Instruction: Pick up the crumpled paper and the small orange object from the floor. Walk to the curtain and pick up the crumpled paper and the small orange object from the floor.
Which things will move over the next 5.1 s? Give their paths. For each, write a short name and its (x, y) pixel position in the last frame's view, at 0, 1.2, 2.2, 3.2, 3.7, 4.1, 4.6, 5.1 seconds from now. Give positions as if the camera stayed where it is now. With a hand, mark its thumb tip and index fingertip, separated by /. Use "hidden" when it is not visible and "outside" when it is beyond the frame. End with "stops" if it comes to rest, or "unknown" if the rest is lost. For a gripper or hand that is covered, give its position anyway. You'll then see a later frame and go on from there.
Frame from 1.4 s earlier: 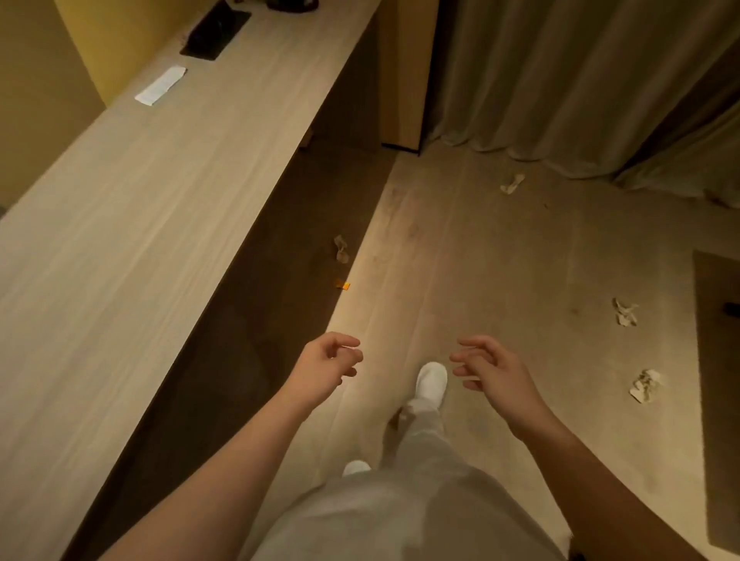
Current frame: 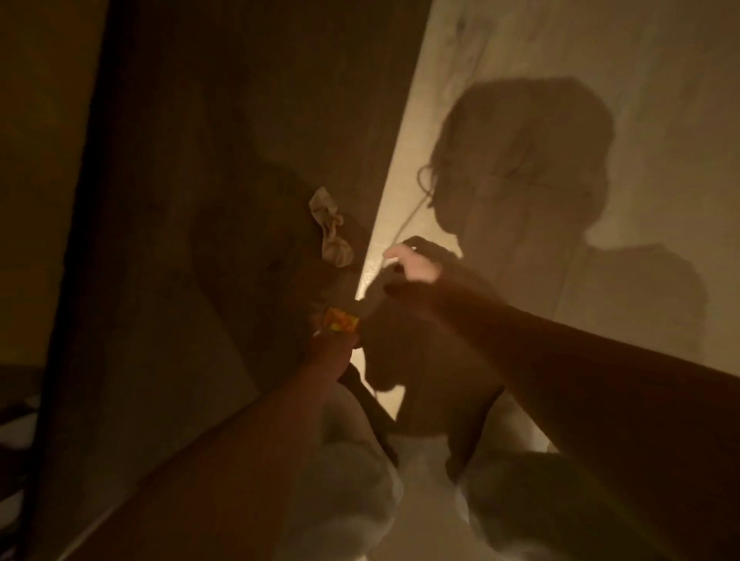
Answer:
orange wrapper: (339, 319) (390, 330) hidden hidden hidden hidden hidden hidden
crumpled paper: (331, 228) (444, 280) hidden hidden hidden hidden hidden hidden
left hand: (356, 331)/(348, 326) (380, 322)/(389, 313) unknown
right hand: (385, 292)/(390, 262) (447, 278)/(449, 280) unknown

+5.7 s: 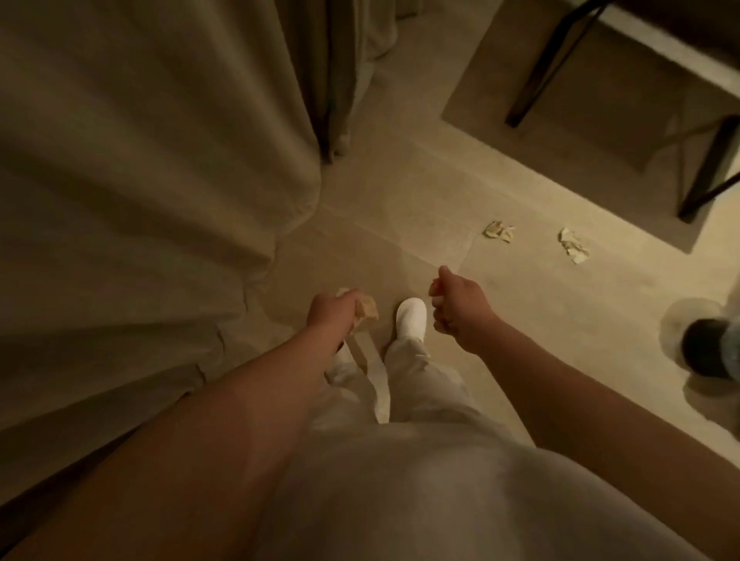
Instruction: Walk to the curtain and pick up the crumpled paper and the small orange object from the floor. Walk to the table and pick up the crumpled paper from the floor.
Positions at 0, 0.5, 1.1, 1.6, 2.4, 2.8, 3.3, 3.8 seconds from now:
orange wrapper: hidden (474, 316) (608, 285) (600, 244) hidden hidden (567, 254) (652, 235)
crumpled paper: (364, 308) (488, 300) (608, 279) hidden hidden hidden hidden hidden
crumpled paper: (499, 231) (499, 231) (499, 231) (499, 231) (505, 232) (503, 240) (564, 238) (648, 219)
crumpled paper: (573, 245) (573, 245) (573, 245) (573, 245) (571, 242) (560, 248) (612, 255) (713, 251)
left hand: (364, 293)/(357, 306) (506, 278)/(503, 291) (639, 269)/(622, 265) (626, 229)/(613, 229) (526, 235)/(505, 221) (518, 239)/(507, 235) (586, 235)/(574, 238) (686, 220)/(669, 219)
right hand: (442, 270)/(429, 294) (593, 320)/(577, 309) (733, 299)/(736, 303) (711, 264)/(691, 264) (581, 242)/(587, 243) (567, 247)/(567, 253) (629, 245)/(621, 256) outside/(739, 241)

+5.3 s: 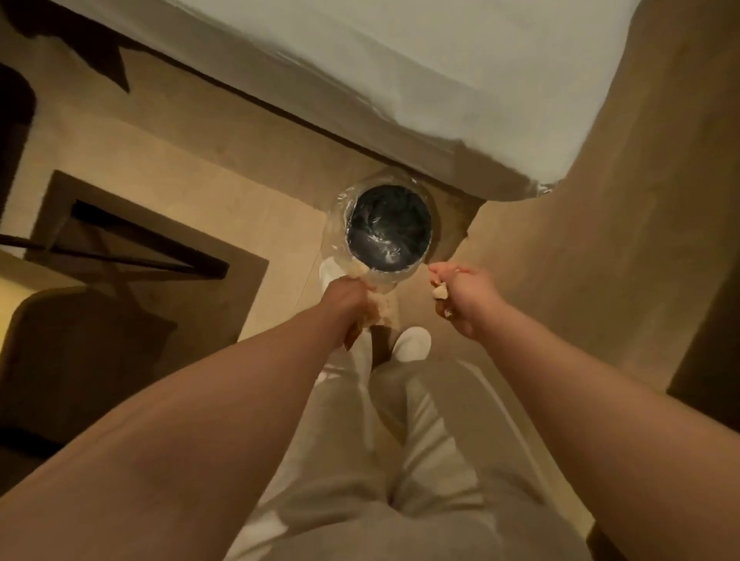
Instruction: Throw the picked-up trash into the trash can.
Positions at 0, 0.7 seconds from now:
crumpled paper: (441, 291) (404, 222)
left hand: (364, 293)/(374, 286) (389, 213)/(375, 230)
right hand: (443, 269)/(427, 272) (412, 215)/(407, 227)

